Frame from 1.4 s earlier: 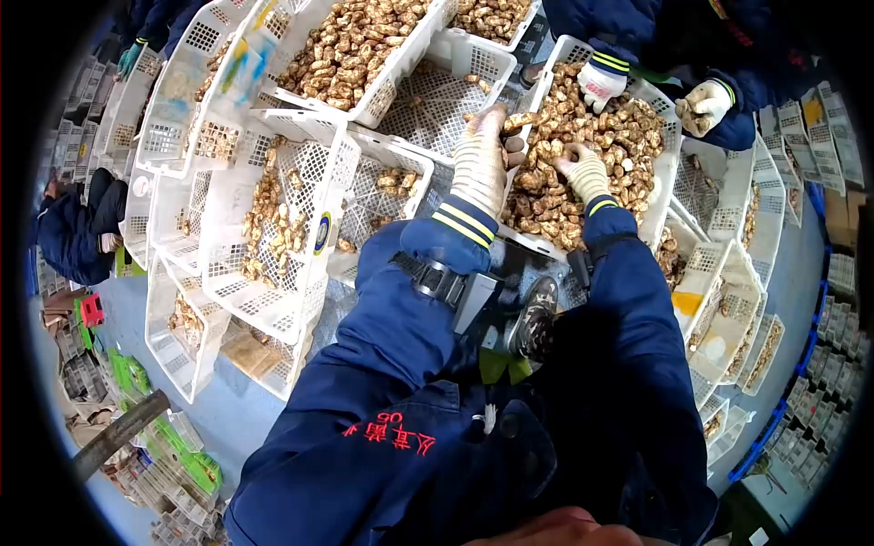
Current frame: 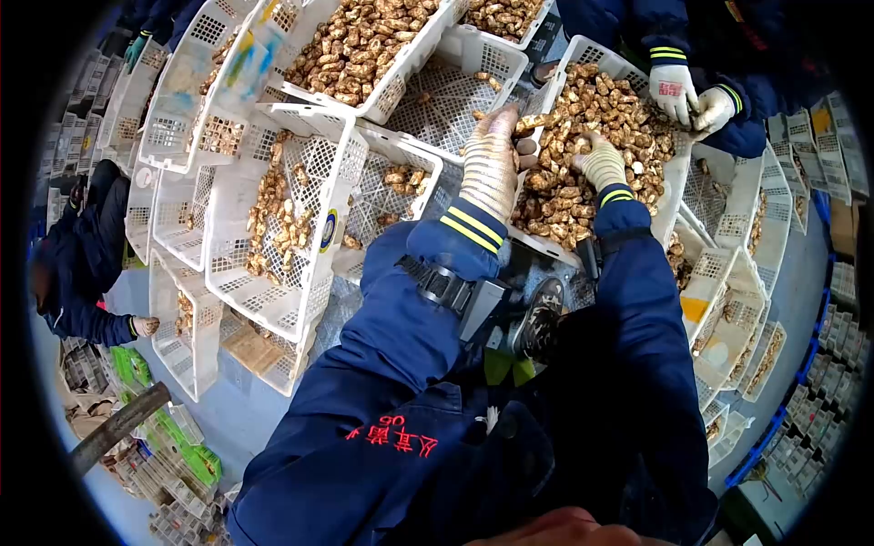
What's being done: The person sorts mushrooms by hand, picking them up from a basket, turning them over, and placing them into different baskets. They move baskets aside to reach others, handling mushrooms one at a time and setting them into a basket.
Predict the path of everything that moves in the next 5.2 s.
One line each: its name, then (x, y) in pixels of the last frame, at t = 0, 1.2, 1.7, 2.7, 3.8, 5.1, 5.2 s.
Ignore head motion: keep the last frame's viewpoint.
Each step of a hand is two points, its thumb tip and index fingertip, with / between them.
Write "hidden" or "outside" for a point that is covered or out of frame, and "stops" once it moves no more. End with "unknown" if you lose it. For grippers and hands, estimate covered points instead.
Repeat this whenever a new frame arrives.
handful of brown mushrooms: hidden (624, 178) (715, 285) hidden hidden hidden hidden
plump tan mushroom: hidden hidden hidden hidden (607, 146) (555, 151) (533, 130)
left hand: (512, 111)/(519, 108) (573, 147)/(563, 121) (617, 228)/(619, 196) (545, 171)/(546, 156) (538, 152)/(539, 139) (559, 155)/(549, 138) (531, 137)/(518, 119)
right hand: (571, 157)/(581, 135) (649, 160)/(628, 146) (743, 295)/(723, 255) (670, 220)/(674, 202) (613, 150)/(619, 143) (633, 149)/(620, 145) (636, 157)/(628, 149)

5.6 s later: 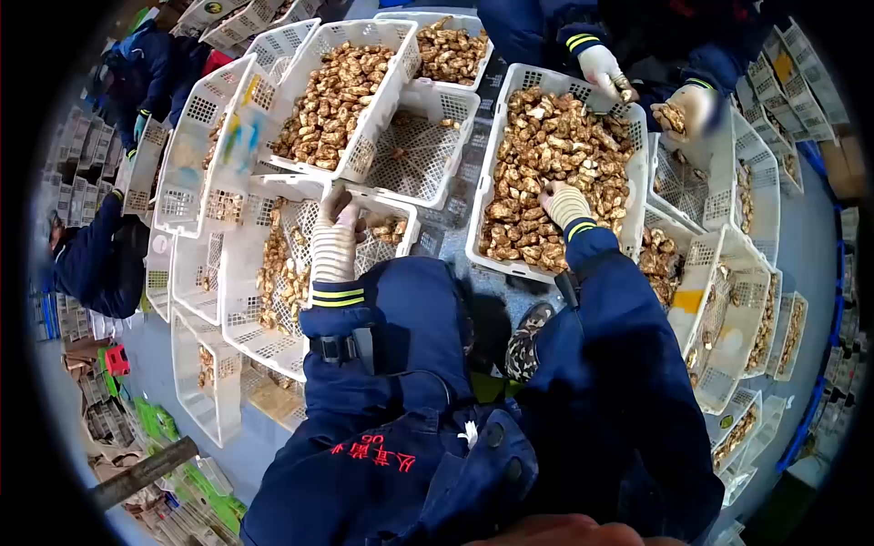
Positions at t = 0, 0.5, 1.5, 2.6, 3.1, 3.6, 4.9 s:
pale-stemmed brown mushroom: hidden hidden (506, 192) (479, 174) (483, 174) (499, 178) (324, 175)
small tan mushroom: hidden hidden hidden (539, 205) (531, 187) (517, 190) hidden
left hand: (354, 201)/(346, 187) (438, 158)/(439, 143) (510, 194)/(503, 172) (462, 160)/(479, 166) (474, 166)/(483, 162) (500, 184)/(502, 164) (322, 172)/(323, 167)
right hand: (543, 193)/(550, 186) (533, 281)/(530, 276) (532, 182)/(520, 182) (538, 221)/(544, 202) (533, 200)/(545, 189) (523, 198)/(526, 175) (556, 230)/(561, 216)

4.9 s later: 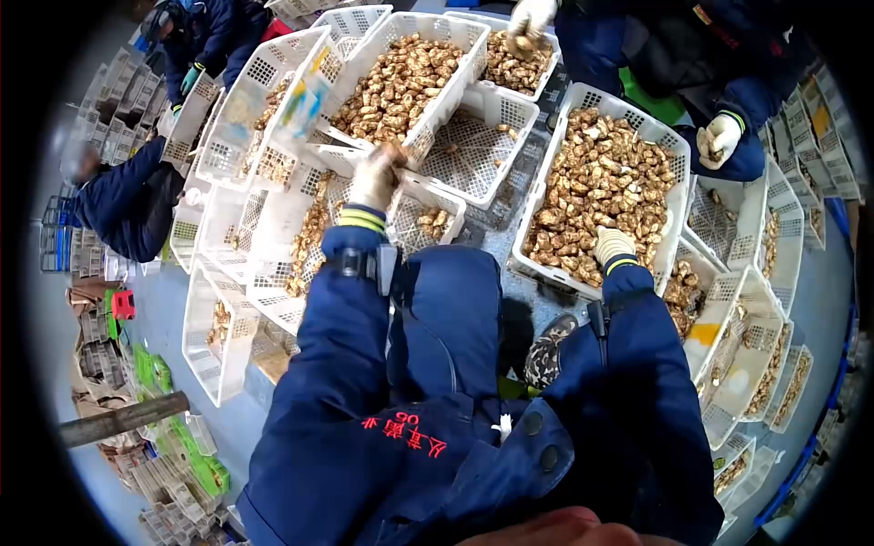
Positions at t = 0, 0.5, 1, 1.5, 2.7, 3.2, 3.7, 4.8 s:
brown mushroom with white tip: hidden hidden (570, 197) (569, 206) (561, 191) (554, 191) (435, 179) hidden
slender tan mushroom: hidden hidden hidden hidden hidden (546, 223) (444, 217) (514, 199)
left hand: (394, 148)/(392, 144) (527, 174)/(523, 158) (568, 212)/(560, 194) (573, 228)/(556, 194) (567, 206)/(570, 182) (551, 181)/(570, 187) (436, 178)/(452, 185) (513, 214)/(527, 188)
right hand: (595, 245)/(602, 233) (593, 209)/(586, 213) (584, 223)/(578, 206) (579, 219)/(575, 219) (585, 253)/(576, 253) (573, 287)/(567, 287) (603, 234)/(602, 228) (569, 246)/(567, 206)

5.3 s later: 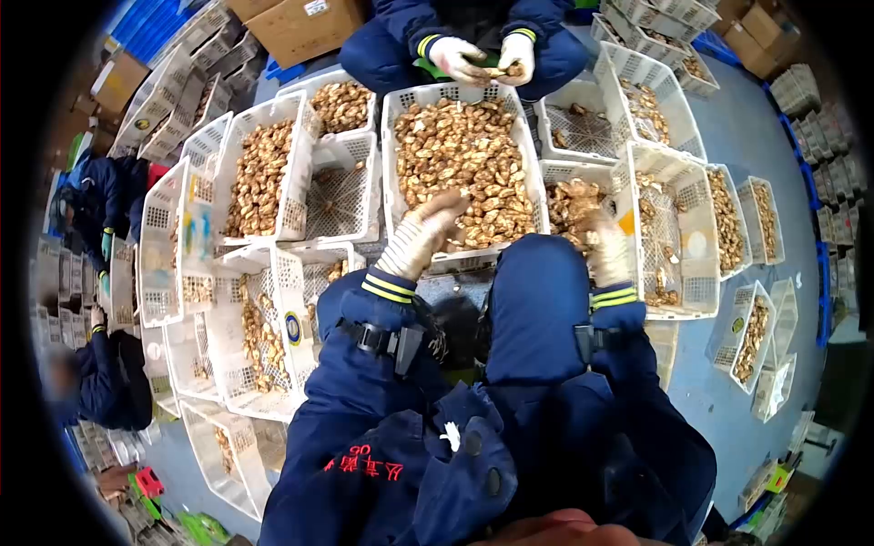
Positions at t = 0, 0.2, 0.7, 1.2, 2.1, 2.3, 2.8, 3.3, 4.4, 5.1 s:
thick pale mushroom: hidden hidden hidden hidden (411, 199) (323, 210) hidden hidden hidden hidden
thick cream-stemmed mushroom: hidden hidden hidden hidden hidden hidden hidden hidden (437, 197) (307, 205)
left hand: (449, 213)/(457, 196) (403, 203)/(410, 191) (387, 200)/(401, 201) (398, 206)/(406, 200) (401, 206)/(404, 190) (323, 220)/(320, 205) (286, 251)/(285, 242) (422, 203)/(432, 197) (412, 196)/(419, 194) (284, 200)/(303, 196)
right hand: (591, 214)/(584, 210) (649, 220)/(638, 219) (479, 197)/(481, 193) (483, 196)/(489, 190) (467, 177)/(465, 154) (515, 177)/(514, 165) (508, 194)/(512, 193) (443, 196)/(437, 186) (441, 188)/(440, 183) (447, 179)/(443, 181)

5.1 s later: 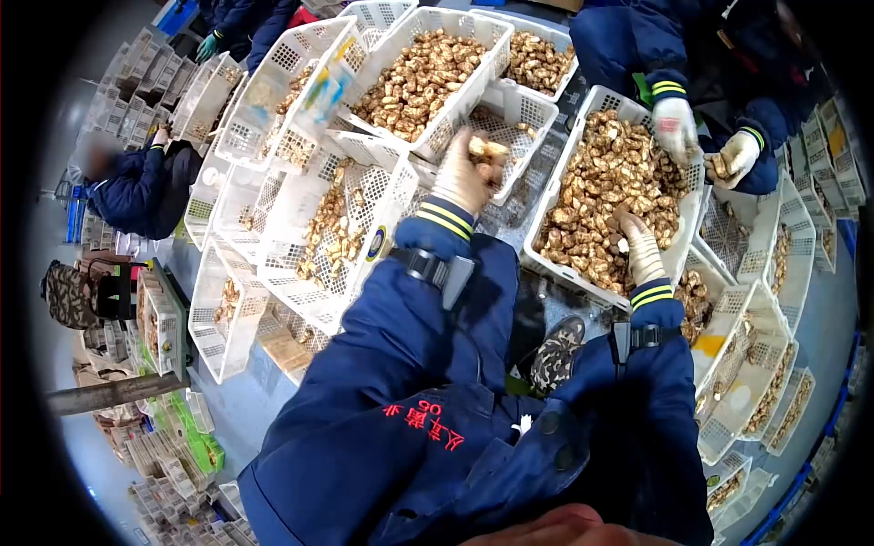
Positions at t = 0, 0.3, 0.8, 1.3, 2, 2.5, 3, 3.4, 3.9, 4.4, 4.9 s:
small brown mushroom: (489, 173) (491, 161) (496, 138) (556, 183) (599, 244) hidden hidden hidden hidden hidden hidden
left hand: (466, 126)/(487, 136) (368, 94)/(395, 96) (479, 128)/(484, 107) (561, 189)/(555, 141) (598, 250)/(607, 242) (479, 141)/(478, 142) (566, 199)/(568, 198) (591, 206)/(593, 213) (595, 238)/(597, 221) (604, 233)/(608, 231) (611, 228)/(614, 223)
right hand: (627, 217)/(617, 211) (621, 221)/(613, 215) (625, 219)/(614, 213) (648, 209)/(619, 207) (610, 242)/(605, 218) (690, 361)/(693, 355) (645, 247)/(653, 231) (639, 226)/(635, 220) (632, 251)/(643, 247) (629, 212)/(633, 199) (643, 244)/(639, 226)

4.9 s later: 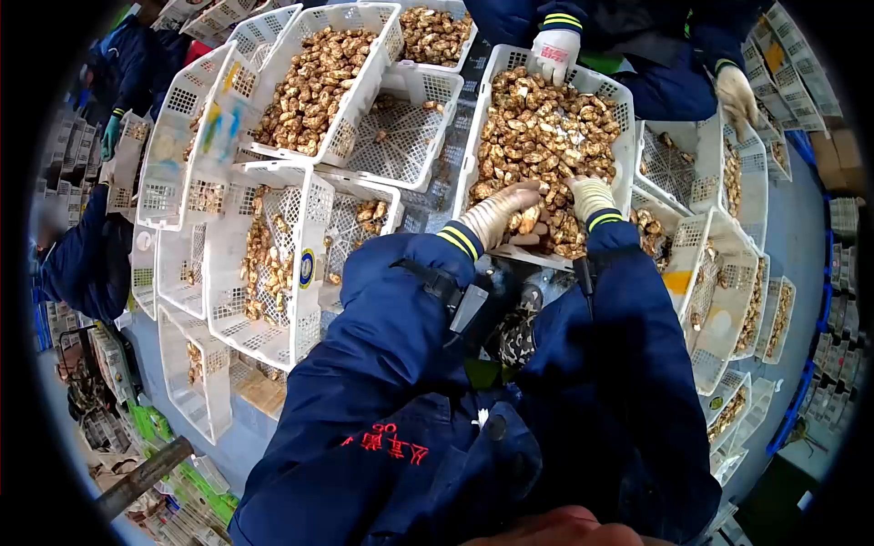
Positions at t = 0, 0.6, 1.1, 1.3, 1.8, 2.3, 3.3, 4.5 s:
stubby brown-capped mushroom: (527, 218) (520, 209) (517, 208) (516, 208) (516, 205) (517, 208) (481, 196) hidden
mottled brown mushroom: hidden (565, 177) (546, 175) (539, 180) (536, 182) (554, 164) hidden (517, 178)
left hand: (536, 196)/(540, 189) (525, 186)/(530, 178) (522, 184)/(526, 173) (526, 184)/(527, 175) (525, 183)/(523, 169) (527, 191)/(523, 176) (465, 162)/(491, 142) (355, 253)/(341, 247)
right hand: (580, 198)/(572, 180) (576, 172)/(564, 168) (559, 185)/(552, 162) (548, 195)/(538, 171) (541, 195)/(532, 167) (549, 169)/(547, 151) (559, 179)/(556, 168) (525, 170)/(521, 163)

